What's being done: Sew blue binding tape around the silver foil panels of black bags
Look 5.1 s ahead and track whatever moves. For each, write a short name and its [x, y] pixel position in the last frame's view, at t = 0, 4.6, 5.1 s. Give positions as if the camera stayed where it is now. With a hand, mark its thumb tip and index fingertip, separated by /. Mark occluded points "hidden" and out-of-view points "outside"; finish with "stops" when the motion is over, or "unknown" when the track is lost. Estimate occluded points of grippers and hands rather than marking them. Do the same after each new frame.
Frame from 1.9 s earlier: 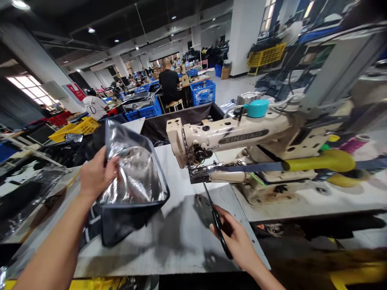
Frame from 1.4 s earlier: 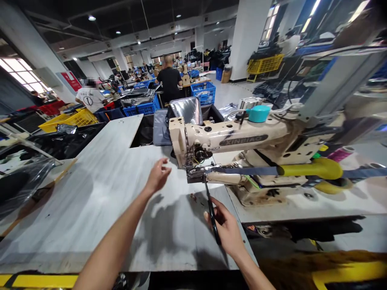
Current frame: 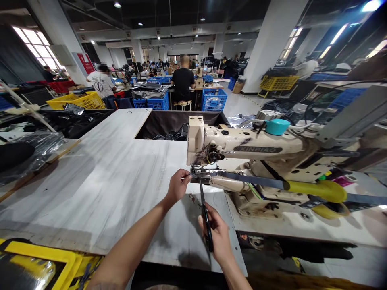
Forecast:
black scissors: [206, 217] [232, 211] [232, 211]

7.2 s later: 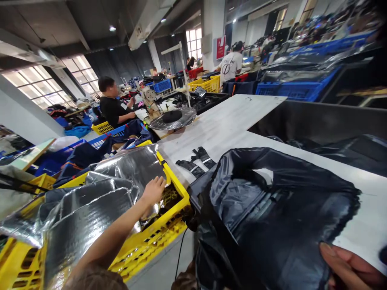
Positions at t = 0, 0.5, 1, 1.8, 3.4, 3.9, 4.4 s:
black fabric bag with straps: hidden [327, 259] [297, 258] [314, 261] [328, 256] [343, 252] [337, 287]
silver foil panel: [124, 177] [305, 201] [307, 264] [339, 269] [339, 252] [345, 248] [363, 243]
left hand: [163, 187]/[167, 182] [279, 286]/outside outside outside unknown

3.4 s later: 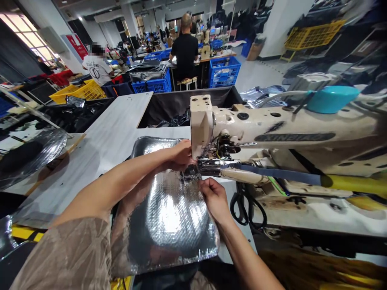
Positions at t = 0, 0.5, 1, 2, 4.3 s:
black fabric bag with straps: [166, 213] [173, 201] [167, 236] [161, 252] [155, 192]
silver foil panel: [169, 205] [173, 198] [170, 193] [163, 179] [144, 182]
right hand: [200, 181]/[203, 190] [202, 174]/[204, 184] [213, 201]/[210, 202] outside/[200, 286] [200, 178]/[198, 181]

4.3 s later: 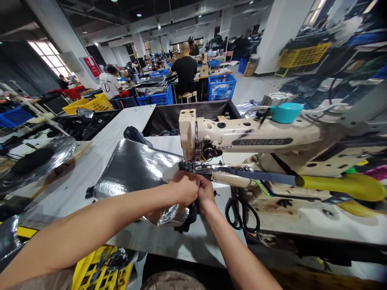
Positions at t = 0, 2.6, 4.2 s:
black fabric bag with straps: [151, 189] [165, 239] [170, 201]
silver foil panel: [142, 177] [140, 197] [145, 157]
right hand: [191, 178]/[190, 181] [202, 224]/[205, 201] [194, 196]/[193, 189]

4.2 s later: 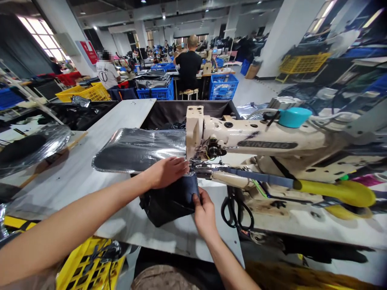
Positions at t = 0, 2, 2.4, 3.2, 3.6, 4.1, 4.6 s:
black fabric bag with straps: [169, 197] [122, 199] [103, 224] [111, 220] [123, 200] [137, 179] [146, 174]
silver foil panel: [148, 151] [161, 202] [155, 204] [157, 200] [164, 176] [165, 156] [160, 147]
left hand: [178, 175]/[189, 171] [196, 183]/[196, 186] outside/[196, 237] [177, 252]/[193, 233] [183, 220]/[196, 211] [185, 185]/[194, 182] [179, 171]/[186, 171]
right hand: [194, 193]/[192, 187] [195, 180]/[194, 180] [192, 191]/[191, 189] [190, 266]/[195, 229] [191, 225]/[193, 203] [190, 193]/[192, 178] [191, 185]/[192, 185]

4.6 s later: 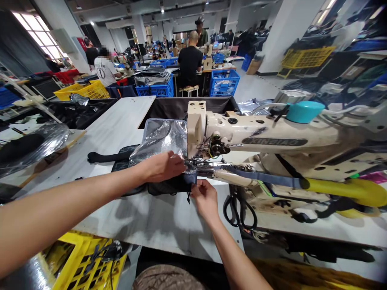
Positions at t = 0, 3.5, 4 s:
black fabric bag with straps: [145, 173] [81, 202] [136, 214]
silver foil panel: [160, 145] [133, 188] [141, 188]
right hand: [192, 184]/[193, 184] [192, 224]/[188, 212] [192, 217]/[186, 202]

